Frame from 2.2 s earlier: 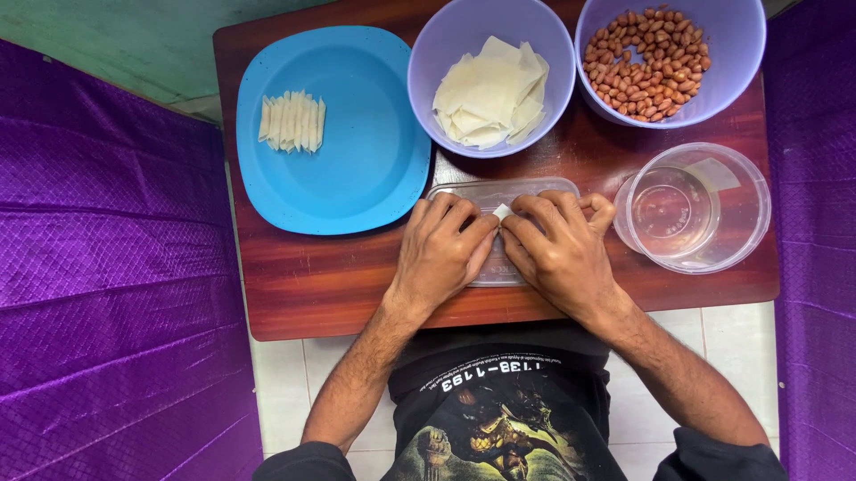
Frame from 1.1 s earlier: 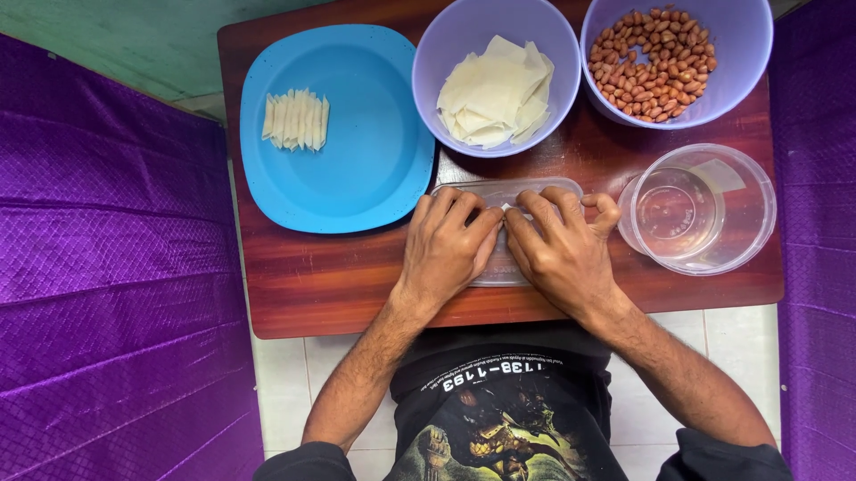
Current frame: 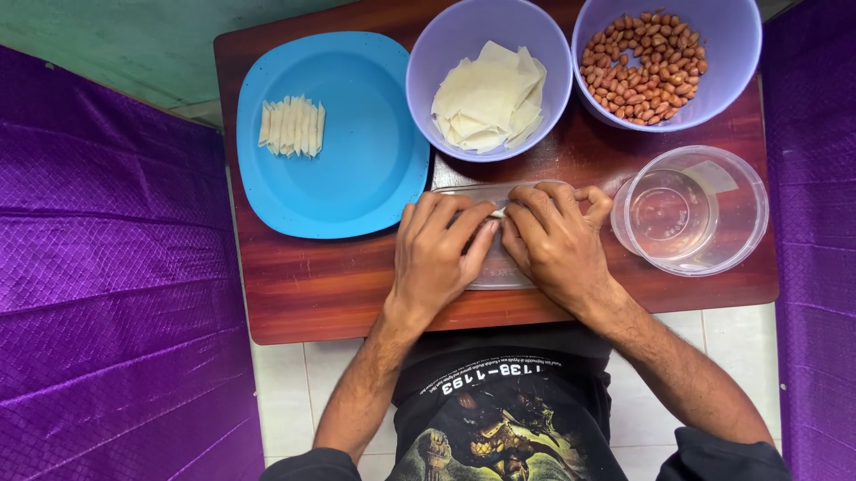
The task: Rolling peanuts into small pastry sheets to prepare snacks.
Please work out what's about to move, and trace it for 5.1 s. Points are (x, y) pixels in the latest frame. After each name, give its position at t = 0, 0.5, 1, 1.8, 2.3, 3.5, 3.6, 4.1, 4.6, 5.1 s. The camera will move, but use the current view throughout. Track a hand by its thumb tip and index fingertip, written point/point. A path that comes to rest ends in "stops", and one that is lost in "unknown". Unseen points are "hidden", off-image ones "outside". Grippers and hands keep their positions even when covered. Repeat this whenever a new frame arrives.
rolled pastry stick: (498, 214) (488, 250) (481, 256) (484, 269) (498, 274) (494, 276) (494, 276) (493, 275) (488, 271) (482, 270)
left hand: (491, 221)/(492, 211) (493, 271)/(497, 255) (484, 264)/(490, 254) (480, 273)/(489, 266) (495, 278)/(501, 274) (491, 281)/(498, 280) (491, 280)/(495, 279) (490, 280)/(494, 279) (490, 278)/(493, 280) (491, 280)/(491, 286)
right hand: (508, 211)/(512, 213) (502, 255)/(507, 255) (499, 273)/(504, 266) (600, 251)/(645, 219) (581, 328)/(622, 306) (495, 313)/(505, 265) (495, 312)/(505, 266) (495, 312)/(505, 267) (498, 309)/(501, 271) (484, 309)/(491, 281)

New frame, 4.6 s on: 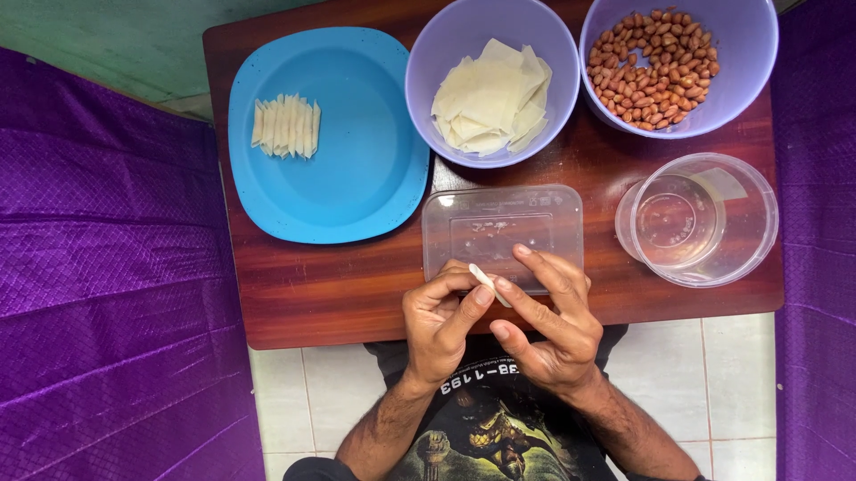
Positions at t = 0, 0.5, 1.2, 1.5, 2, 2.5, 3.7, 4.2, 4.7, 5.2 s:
rolled pastry stick: (487, 282) (480, 280) (486, 289) (476, 283) (480, 284) (482, 289) (424, 294) (328, 274) (232, 164) (246, 134)
left hand: (489, 290)/(492, 291) (490, 291)/(490, 296) (486, 296)/(488, 293) (486, 298)/(485, 293) (481, 291)/(482, 285) (484, 299)/(479, 280) (427, 301)/(414, 289) (333, 289)/(322, 272) (231, 181)/(217, 171) (244, 156)/(234, 145)
right hand: (498, 323)/(500, 282) (483, 322)/(491, 293) (488, 360)/(522, 305) (475, 352)/(517, 311) (489, 314)/(530, 300) (494, 300)/(533, 287) (438, 286)/(430, 283) (321, 258)/(309, 259) (226, 142)/(240, 159) (243, 108)/(245, 116)

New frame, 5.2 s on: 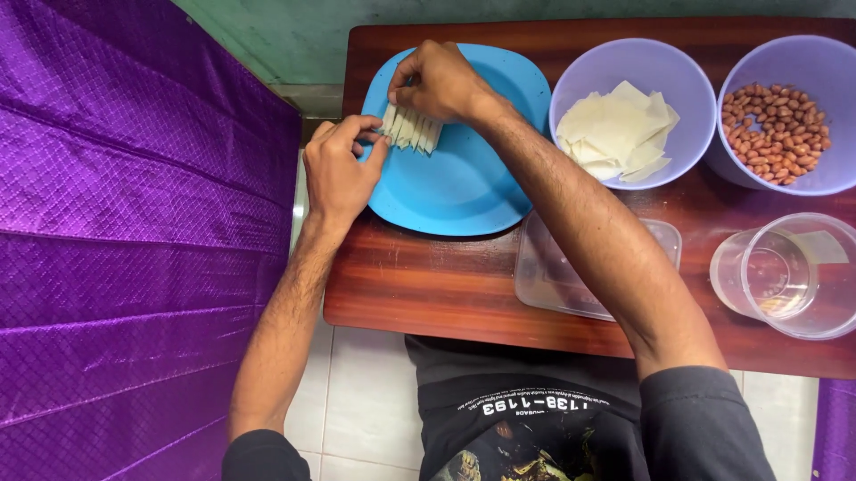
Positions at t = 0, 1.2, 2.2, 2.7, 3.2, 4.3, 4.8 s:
rolled pastry stick: (388, 120) (401, 120) (410, 120) stops
bunch of pastry sheets: (615, 130) (615, 130) (615, 130) (615, 130) (649, 143) (699, 99) (710, 100)
left hand: (384, 139)/(381, 127) (373, 116)/(394, 102) (459, 148)/(473, 129) (619, 172)/(664, 98) (606, 174)/(643, 116) (644, 112)/(683, 84) (636, 116)/(674, 99)
right hand: (392, 97)/(391, 104) (467, 32)/(456, 43) (776, 151)/(770, 118) (728, 167)/(728, 110) (727, 161)/(733, 109) (664, 141)/(673, 94) (658, 129)/(666, 108)

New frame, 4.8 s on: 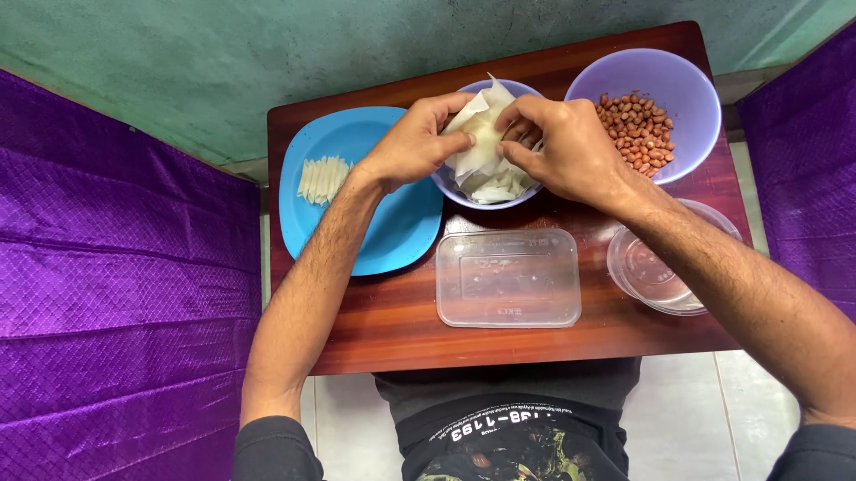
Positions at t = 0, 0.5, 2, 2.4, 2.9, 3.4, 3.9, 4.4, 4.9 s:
bunch of pastry sheets: (480, 130) (477, 128) (495, 164) stops
small square pastry sheet: hidden hidden (497, 134) (501, 143) (511, 139) (513, 189) (514, 232) (497, 279) (496, 272)
left hand: (474, 143)/(499, 124) (482, 152)/(498, 101) (505, 143)/(507, 125) (499, 128)/(510, 122) (486, 117)/(489, 105) (503, 197)/(506, 186) (501, 255)/(494, 232) (486, 268)/(472, 275) (453, 243)/(474, 222)
right hand: (504, 148)/(502, 131) (495, 147)/(486, 117) (508, 126)/(503, 107) (507, 131)/(508, 101) (523, 125)/(511, 117) (521, 189)/(513, 149) (524, 244)/(515, 198) (526, 277)/(510, 281) (528, 283)/(521, 263)

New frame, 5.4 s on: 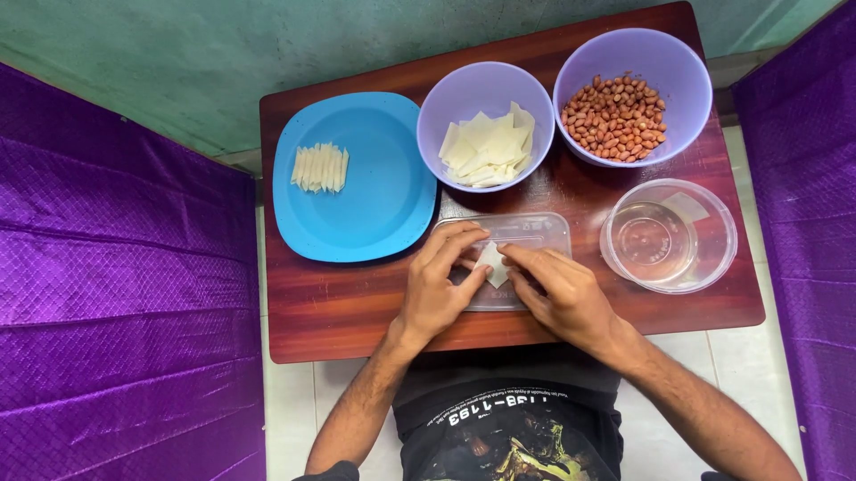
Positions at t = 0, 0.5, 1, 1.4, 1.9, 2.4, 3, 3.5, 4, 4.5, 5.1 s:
left hand: (489, 265)/(488, 234) (478, 279)/(489, 267) (490, 296)/(499, 283) (476, 288)/(489, 270) (493, 301)/(493, 272) (494, 315)/(488, 279) (494, 315)/(494, 286) (493, 312)/(493, 286) (493, 312)/(492, 288) (494, 315)/(490, 280) (492, 313)/(489, 280)
right hand: (511, 268)/(500, 250) (510, 279)/(504, 258) (507, 265)/(501, 237) (516, 275)/(510, 249) (513, 272)/(505, 246) (510, 293)/(498, 273) (489, 315)/(487, 263) (491, 314)/(492, 262) (491, 313)/(497, 258) (495, 307)/(497, 260) (495, 305)/(498, 258)

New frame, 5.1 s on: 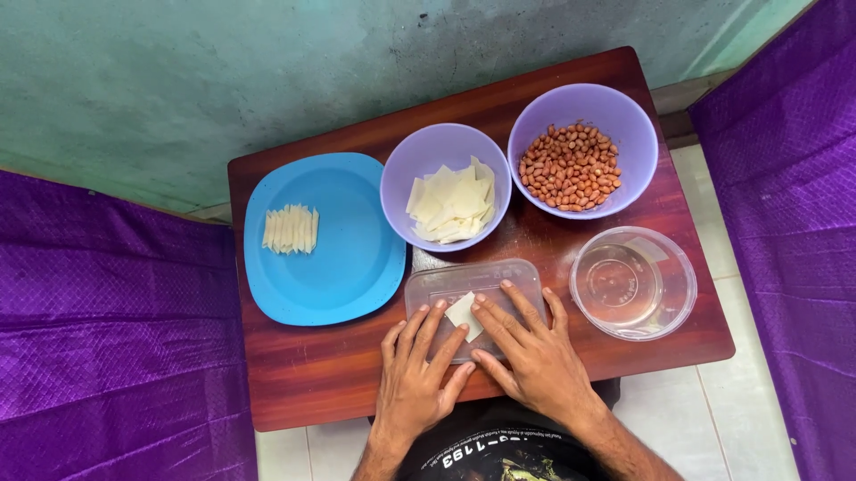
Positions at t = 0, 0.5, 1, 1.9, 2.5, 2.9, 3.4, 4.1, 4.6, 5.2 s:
left hand: (472, 362)/(465, 328) (472, 361)/(462, 326) (476, 360)/(463, 324) (490, 268)/(493, 247) (545, 139)/(533, 136) (545, 142)/(540, 131) (576, 212)/(595, 142) (564, 131)/(585, 129) (582, 163)/(604, 143) (550, 171)/(550, 166)
right hand: (474, 354)/(472, 307) (474, 353)/(470, 306) (475, 350)/(472, 312) (615, 172)/(579, 144) (561, 149)/(558, 158) (588, 139)/(582, 139) (633, 111)/(639, 124) (625, 112)/(633, 107) (646, 117)/(641, 106) (626, 134)/(613, 142)

